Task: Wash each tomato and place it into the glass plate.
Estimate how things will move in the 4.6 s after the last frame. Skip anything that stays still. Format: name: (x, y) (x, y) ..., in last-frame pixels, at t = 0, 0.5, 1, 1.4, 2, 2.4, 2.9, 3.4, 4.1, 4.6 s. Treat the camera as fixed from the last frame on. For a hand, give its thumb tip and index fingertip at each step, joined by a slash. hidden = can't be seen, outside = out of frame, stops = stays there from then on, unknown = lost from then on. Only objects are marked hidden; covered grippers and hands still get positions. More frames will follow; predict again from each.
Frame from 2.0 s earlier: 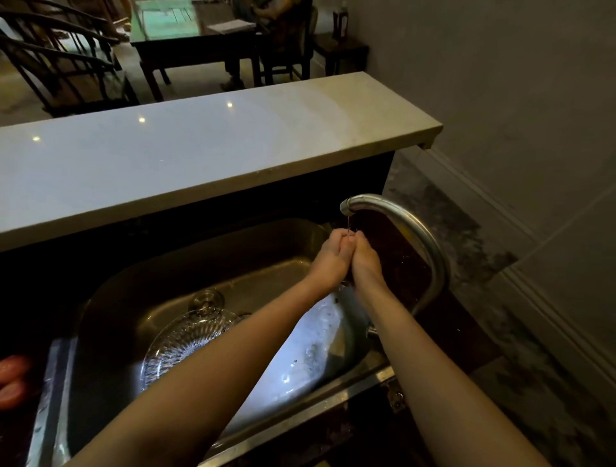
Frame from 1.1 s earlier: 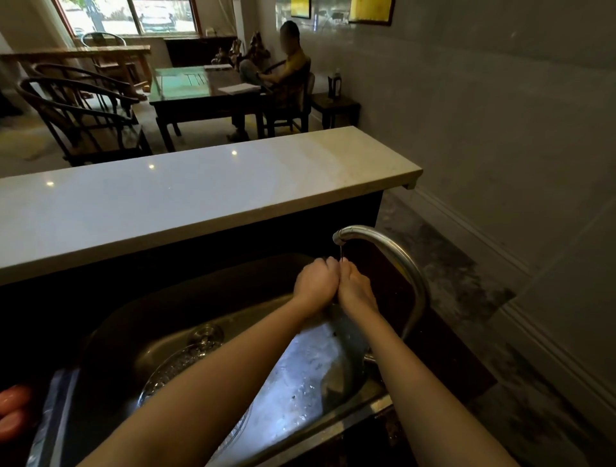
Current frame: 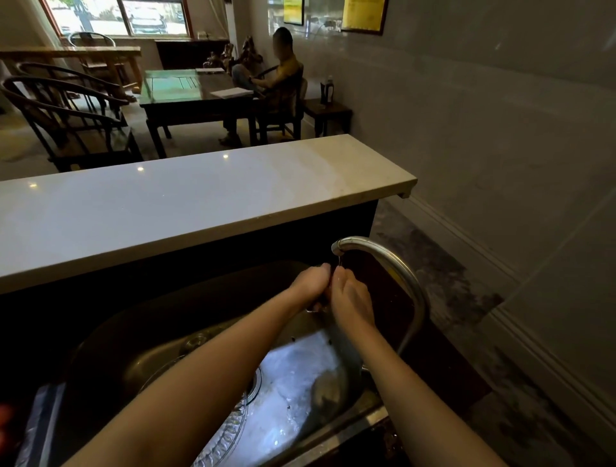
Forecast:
red tomato: hidden (335, 277) (332, 277) (330, 278) (335, 279) (335, 293) (293, 332) (245, 412) (174, 409) (168, 418)
left hand: (328, 263)/(334, 288) (326, 258)/(335, 279) (337, 258)/(341, 273) (323, 258)/(344, 270) (326, 257)/(349, 275) (331, 282)/(338, 282) (293, 330)/(292, 318) (246, 403)/(248, 417) (76, 462)/(83, 432) outside/(51, 464)
right hand: (340, 267)/(331, 279) (345, 262)/(333, 267) (345, 260)/(334, 265) (333, 261)/(319, 263) (344, 262)/(328, 265) (324, 299)/(332, 270) (282, 345)/(291, 323) (238, 427)/(244, 418) (166, 429)/(172, 397) (153, 408)/(166, 377)

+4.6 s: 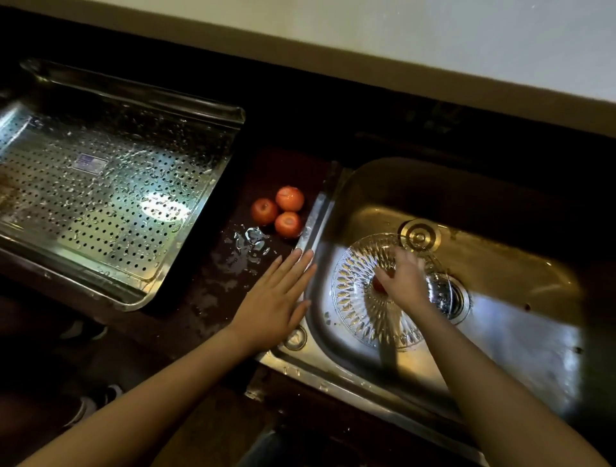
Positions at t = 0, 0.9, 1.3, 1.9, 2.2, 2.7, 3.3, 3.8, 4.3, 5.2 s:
red tomato: (290, 199) (329, 185) (535, 190) outside outside outside outside hidden hidden hidden
left hand: (309, 299)/(313, 265) (304, 255)/(297, 211) (506, 161)/(521, 195) outside outside outside outside outside outside outside
right hand: (374, 268)/(391, 248) (333, 197)/(331, 166) (529, 215)/(536, 158) outside outside outside outside outside outside outside

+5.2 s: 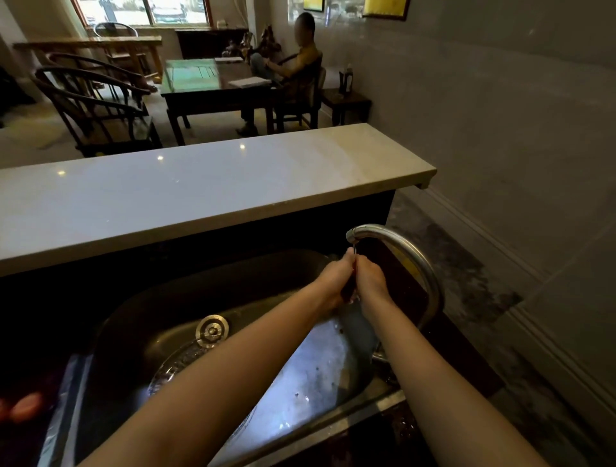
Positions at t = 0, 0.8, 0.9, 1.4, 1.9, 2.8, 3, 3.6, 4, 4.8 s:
red tomato: hidden hidden hidden (345, 257) (346, 266) (285, 355) (247, 370) (200, 367) (202, 374) (190, 383)
left hand: (352, 248)/(367, 267) (357, 248)/(369, 264) (346, 245)/(365, 261) (356, 259)/(347, 251) (354, 272)/(349, 242) (295, 365)/(290, 354) (262, 383)/(252, 359) (72, 463)/(66, 435) (72, 459)/(61, 428) (71, 466)/(53, 432)
right hand: (349, 257)/(337, 264) (359, 248)/(344, 257) (349, 246)/(338, 256) (361, 255)/(346, 258) (355, 254)/(345, 254) (278, 335)/(286, 363) (239, 356)/(254, 374) (209, 382)/(205, 362) (210, 388)/(208, 364) (42, 407)/(26, 384)

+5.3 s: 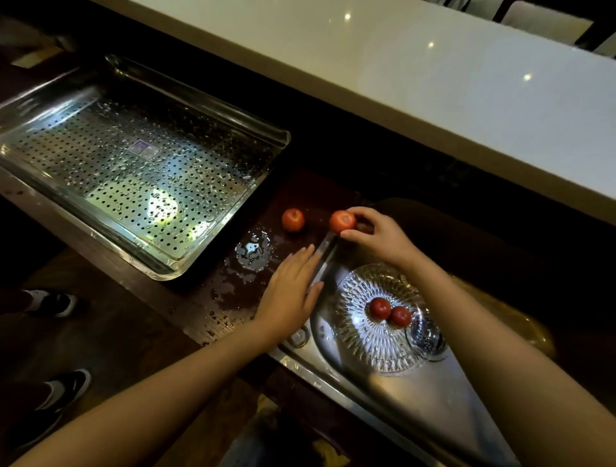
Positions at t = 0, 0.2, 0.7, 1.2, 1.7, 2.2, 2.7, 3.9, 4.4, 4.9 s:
red tomato: (342, 222) (394, 228) outside outside hidden hidden hidden hidden hidden hidden
left hand: (321, 279)/(320, 248) (360, 226)/(366, 218) (609, 311)/(594, 338) outside outside outside outside outside outside outside
right hand: (341, 237)/(343, 213) (389, 243)/(393, 215) outside outside outside outside outside outside outside outside

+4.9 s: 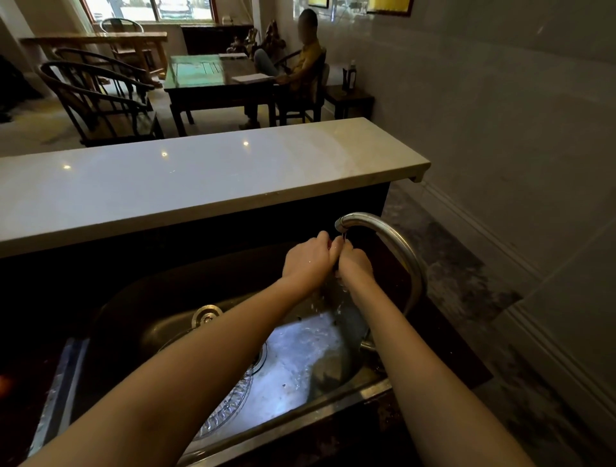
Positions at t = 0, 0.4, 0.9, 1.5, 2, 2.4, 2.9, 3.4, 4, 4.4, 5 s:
red tomato: hidden (338, 251) (334, 280) (260, 329) (196, 369) (193, 399) (194, 403) (194, 403) (194, 403) hidden hidden
red tomato: (3, 385) (3, 385) (3, 385) (3, 385) (3, 385) (3, 385) (3, 385) (10, 374) (210, 270) (332, 276) (342, 271)
left hand: (338, 234)/(329, 248) (332, 231)/(348, 253) (339, 262)/(335, 286) (253, 321)/(263, 331) (71, 431)/(68, 401) (68, 442)/(54, 417) (70, 440)/(51, 413) (69, 443)/(55, 413) (192, 259)/(208, 284) (322, 261)/(330, 278) (344, 249)/(352, 278)
right hand: (344, 239)/(331, 259) (329, 259)/(335, 234) (324, 284)/(333, 262) (253, 343)/(257, 321) (192, 387)/(196, 359) (190, 411)/(195, 388) (47, 369)/(50, 341) (4, 386)/(1, 364) (199, 281)/(200, 264) (343, 265)/(321, 284) (344, 253)/(333, 259)

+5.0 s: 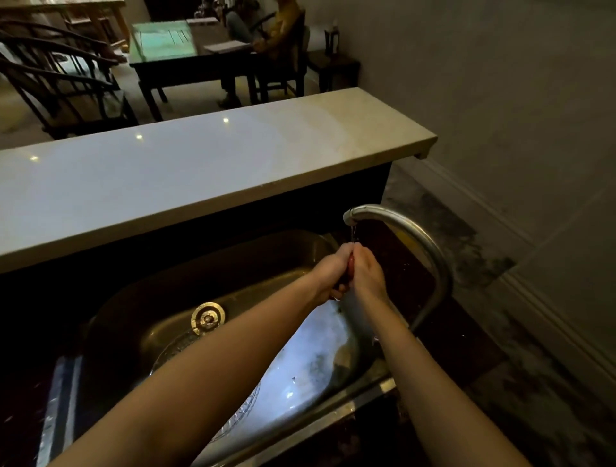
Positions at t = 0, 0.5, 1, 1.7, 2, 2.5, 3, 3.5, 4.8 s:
red tomato: (351, 264) (363, 239) (360, 245) (355, 253) (353, 256) (354, 258) (360, 262) (329, 282) hidden
metal faucet handle: (383, 339) (383, 339) (383, 339) (383, 339) (383, 339) (384, 317) (381, 323) hidden hidden
left hand: (353, 240)/(363, 271) (355, 220)/(359, 250) (350, 225)/(361, 248) (350, 224)/(360, 250) (357, 239)/(361, 246) (363, 239)/(361, 245) (363, 244)/(367, 254) (347, 285)/(337, 280) (228, 365)/(215, 342)
right hand: (352, 245)/(340, 250) (366, 227)/(350, 237) (359, 225)/(361, 240) (360, 226)/(353, 239) (362, 263)/(363, 256) (381, 319)/(376, 311) (381, 317)/(374, 316) (372, 327)/(372, 305) (247, 348)/(251, 361)

